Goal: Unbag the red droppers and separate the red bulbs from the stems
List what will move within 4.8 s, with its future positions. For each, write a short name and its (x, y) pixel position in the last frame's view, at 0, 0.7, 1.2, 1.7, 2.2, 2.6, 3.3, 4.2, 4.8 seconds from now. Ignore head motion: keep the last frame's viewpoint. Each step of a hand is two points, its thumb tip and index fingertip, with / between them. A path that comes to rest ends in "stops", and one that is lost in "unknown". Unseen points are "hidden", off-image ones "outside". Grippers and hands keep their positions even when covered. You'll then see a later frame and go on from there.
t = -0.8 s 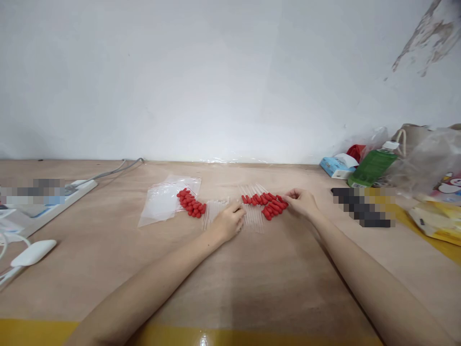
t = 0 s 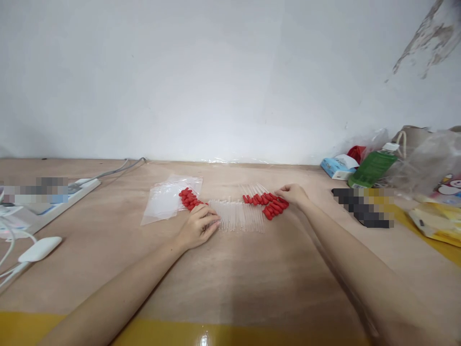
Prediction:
red dropper bulb: hidden hidden (255, 227) (250, 237) (287, 192) (283, 192) (283, 199) hidden hidden
clear dropper stem: hidden hidden (242, 227) (239, 237) (224, 201) (246, 215) hidden hidden hidden
red dropper bulb: (276, 194) (276, 190) (278, 192) (278, 192) (278, 192) (278, 192) (278, 192) (261, 222) (258, 226)
clear dropper stem: hidden (267, 182) (266, 186) (266, 186) (266, 186) (266, 186) (266, 186) (247, 222) (244, 226)
left hand: (217, 223)/(221, 221) (217, 223)/(222, 221) (237, 232)/(243, 224) (234, 234)/(237, 234) (216, 214)/(226, 205) (246, 216)/(248, 220) (235, 228)/(239, 218) (237, 226)/(244, 218) (229, 224)/(233, 224)
right hand: (276, 192)/(279, 194) (273, 186)/(276, 192) (259, 231)/(255, 228) (258, 238)/(255, 238) (290, 197)/(286, 191) (285, 193)/(287, 194) (284, 191)/(284, 194) (264, 225)/(261, 225) (266, 225)/(263, 226)

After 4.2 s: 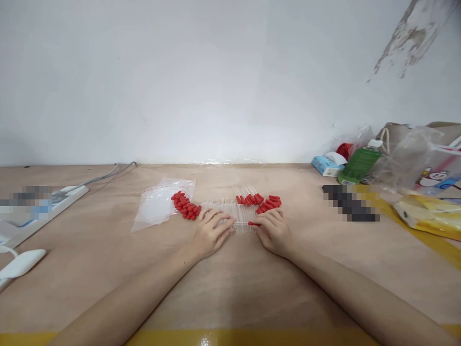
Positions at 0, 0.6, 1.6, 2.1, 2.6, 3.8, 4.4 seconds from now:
red dropper bulb: (253, 223) (251, 227) (279, 195) (275, 198) hidden hidden hidden
red dropper bulb: hidden hidden hidden hidden (261, 195) (257, 230) (277, 182)
clear dropper stem: hidden hidden hidden hidden (253, 189) (243, 231) (244, 214)
left hand: (231, 228)/(237, 219) (222, 227)/(227, 226) (242, 221)/(245, 222) (249, 236)/(250, 218) (246, 234)/(248, 219) (231, 229)/(232, 229) (242, 219)/(247, 222)
right hand: (256, 225)/(254, 225) (258, 225)/(256, 226) (276, 194)/(278, 195) (277, 189)/(278, 193) (259, 196)/(265, 196) (265, 229)/(261, 230) (278, 184)/(279, 184)

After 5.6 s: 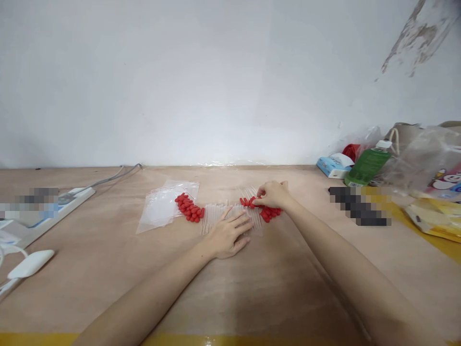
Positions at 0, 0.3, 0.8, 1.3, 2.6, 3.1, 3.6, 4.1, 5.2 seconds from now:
red dropper bulb: (254, 200) (254, 200) (257, 191) (253, 235) (279, 187) (277, 198) (277, 196) hidden hidden
clear dropper stem: (247, 192) (248, 192) (245, 186) (238, 235) (247, 213) (252, 218) hidden hidden hidden
red dropper bulb: hidden hidden hidden hidden hidden hidden hidden (261, 190) (250, 241)
clear dropper stem: hidden hidden hidden hidden hidden hidden hidden (248, 187) (239, 240)
left hand: (249, 239)/(257, 225) (250, 238)/(256, 223) (234, 222)/(234, 205) (233, 235)/(236, 232) (245, 218)/(251, 222) (257, 228)/(256, 222) (231, 234)/(235, 231) (231, 234)/(236, 227) (235, 240)/(237, 239)
right hand: (254, 201)/(261, 200) (257, 202)/(260, 203) (265, 194)/(261, 194) (254, 241)/(251, 233) (281, 189)/(281, 189) (279, 195)/(280, 195) (269, 187)/(273, 190) (263, 191)/(266, 193) (254, 244)/(253, 244)

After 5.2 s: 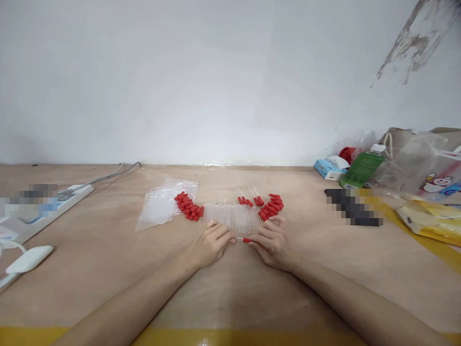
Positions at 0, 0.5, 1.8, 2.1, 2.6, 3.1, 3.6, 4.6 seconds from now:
red dropper bulb: (247, 239) (255, 231) (274, 196) hidden hidden hidden hidden hidden
red dropper bulb: (261, 201) (261, 201) (261, 201) (260, 202) (267, 192) (248, 235) (245, 245) (278, 190)
clear dropper stem: (255, 190) (255, 190) (255, 190) (254, 191) (258, 176) (235, 235) (235, 242) (219, 217)
left hand: (233, 238)/(235, 237) (225, 230)/(230, 228) (229, 226)/(232, 217) (231, 236)/(232, 216) (229, 233)/(230, 214) (230, 236)/(237, 229) (229, 241)/(234, 242) (219, 223)/(220, 218)
right hand: (252, 241)/(250, 242) (264, 230)/(259, 229) (277, 184)/(277, 189) (257, 198)/(264, 202) (265, 187)/(268, 195) (246, 237)/(246, 235) (247, 246)/(251, 248) (279, 187)/(281, 191)

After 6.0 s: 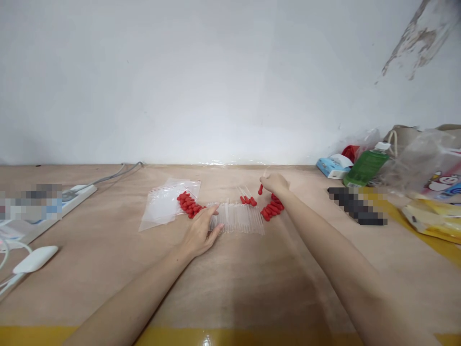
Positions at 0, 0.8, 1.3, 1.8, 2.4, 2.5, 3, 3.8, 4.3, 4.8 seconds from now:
red dropper bulb: (261, 189) (260, 219) (259, 246) (257, 250) (292, 201) (295, 190) (279, 189) hidden hidden hidden
clear dropper stem: (264, 175) (247, 245) (245, 246) (245, 248) (229, 209) (224, 206) (237, 220) hidden hidden hidden
red dropper bulb: hidden (254, 201) (254, 201) (254, 201) (254, 201) (254, 201) (254, 201) (254, 201) (253, 200) (261, 193)
clear dropper stem: hidden hidden hidden hidden hidden hidden (248, 192) (248, 192) (247, 192) (248, 180)
left hand: (220, 225)/(219, 205) (240, 247)/(245, 242) (237, 247)/(243, 243) (237, 249)/(241, 248) (218, 221)/(225, 212) (218, 216)/(226, 206) (239, 229)/(242, 224) (225, 228)/(230, 223) (224, 229)/(229, 225) (222, 226)/(227, 212)
right hand: (262, 181)/(263, 190) (254, 246)/(250, 244) (255, 247)/(256, 245) (258, 250)/(261, 252) (290, 205)/(287, 201) (295, 193)/(293, 191) (281, 187)/(283, 190) (269, 187)/(271, 190) (253, 206)/(255, 203) (265, 197)/(258, 194)

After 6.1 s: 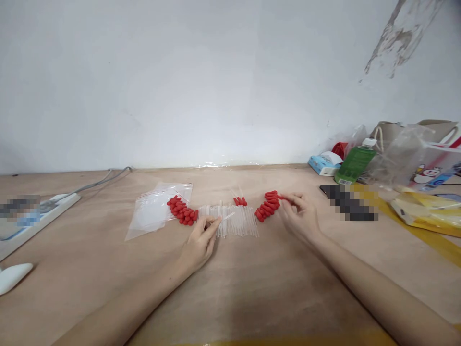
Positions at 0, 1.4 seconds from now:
left hand: (214, 231)/(226, 218) (212, 237)/(218, 233)
right hand: (282, 201)/(279, 196) (244, 196)/(248, 201)

